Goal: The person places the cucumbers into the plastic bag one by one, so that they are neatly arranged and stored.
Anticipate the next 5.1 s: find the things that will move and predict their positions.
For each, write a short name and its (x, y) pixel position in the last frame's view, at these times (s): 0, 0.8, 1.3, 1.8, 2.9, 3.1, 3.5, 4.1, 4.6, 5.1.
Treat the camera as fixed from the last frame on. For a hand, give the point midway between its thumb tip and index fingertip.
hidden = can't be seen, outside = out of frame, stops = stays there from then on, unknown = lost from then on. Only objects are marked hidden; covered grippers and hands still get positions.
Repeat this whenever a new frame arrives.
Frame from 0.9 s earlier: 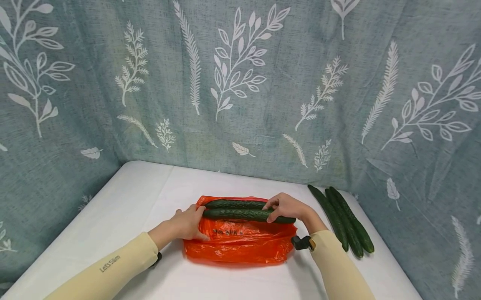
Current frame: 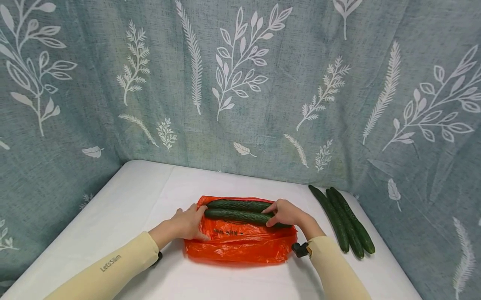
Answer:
right hand: (268, 216) (288, 221) (292, 223) (292, 221) (303, 211) (309, 211) (318, 212) (334, 215) (343, 220) (343, 223)

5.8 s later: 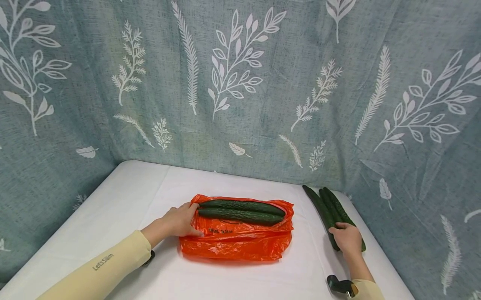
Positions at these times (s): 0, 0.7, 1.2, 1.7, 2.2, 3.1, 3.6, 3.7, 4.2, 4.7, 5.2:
tapered dark green cucumber: (325, 215) (315, 217) (312, 217) (312, 216) (311, 217) (312, 213) (311, 207) (309, 204) (296, 201) (280, 201) (264, 209)
right hand: (336, 224) (325, 221) (322, 222) (319, 223) (320, 223) (323, 218) (320, 213) (319, 212) (309, 209) (299, 210) (287, 215)

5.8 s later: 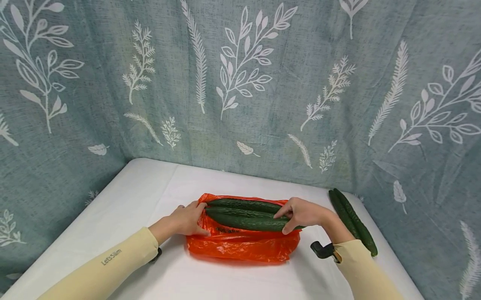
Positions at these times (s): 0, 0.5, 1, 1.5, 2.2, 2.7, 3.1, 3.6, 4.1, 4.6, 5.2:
tapered dark green cucumber: (252, 223) (248, 225) (245, 221) (243, 222) stops
right hand: (280, 223) (275, 222) (268, 219) (262, 221) (262, 227) (262, 224) (274, 223) (286, 226) (290, 230) (292, 228) (309, 223)

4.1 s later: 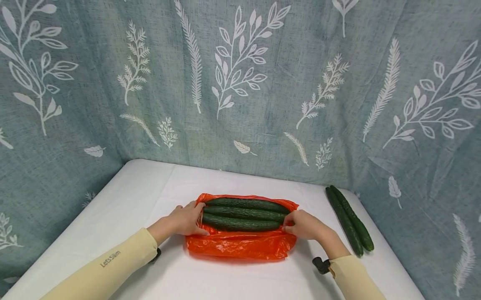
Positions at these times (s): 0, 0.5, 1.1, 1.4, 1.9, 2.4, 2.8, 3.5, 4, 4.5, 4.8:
slender dark green cucumber: (345, 221) (345, 221) (345, 221) (345, 221) (345, 221) (345, 221) (345, 221) (345, 221) (337, 221) stops
right hand: (287, 227) (289, 225) (306, 220) (317, 217) (334, 217) (348, 223) (355, 226) (355, 231) (352, 230) (345, 229) (343, 226)

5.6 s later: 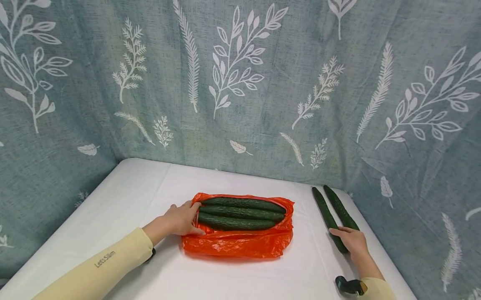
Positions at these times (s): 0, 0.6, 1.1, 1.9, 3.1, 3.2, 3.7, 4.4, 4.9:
slender dark green cucumber: (330, 220) (329, 220) (330, 221) (330, 221) (321, 211) (320, 210) (311, 207) (298, 204) (287, 203)
right hand: (337, 225) (337, 227) (339, 227) (339, 226) (332, 214) (331, 214) (324, 211) (314, 209) (305, 208)

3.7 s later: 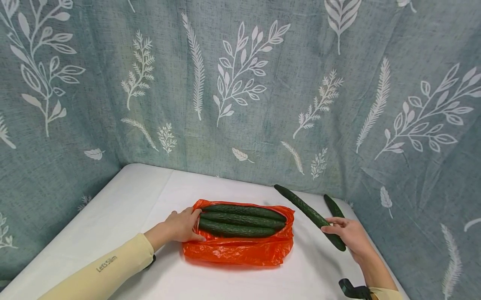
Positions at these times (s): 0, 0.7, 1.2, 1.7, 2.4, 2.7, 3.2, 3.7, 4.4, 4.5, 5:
slender dark green cucumber: (312, 214) (299, 211) (288, 210) (277, 210) (259, 212) (251, 211) (246, 210) stops
right hand: (325, 219) (314, 217) (305, 215) (296, 214) (279, 212) (273, 210) (268, 208) stops

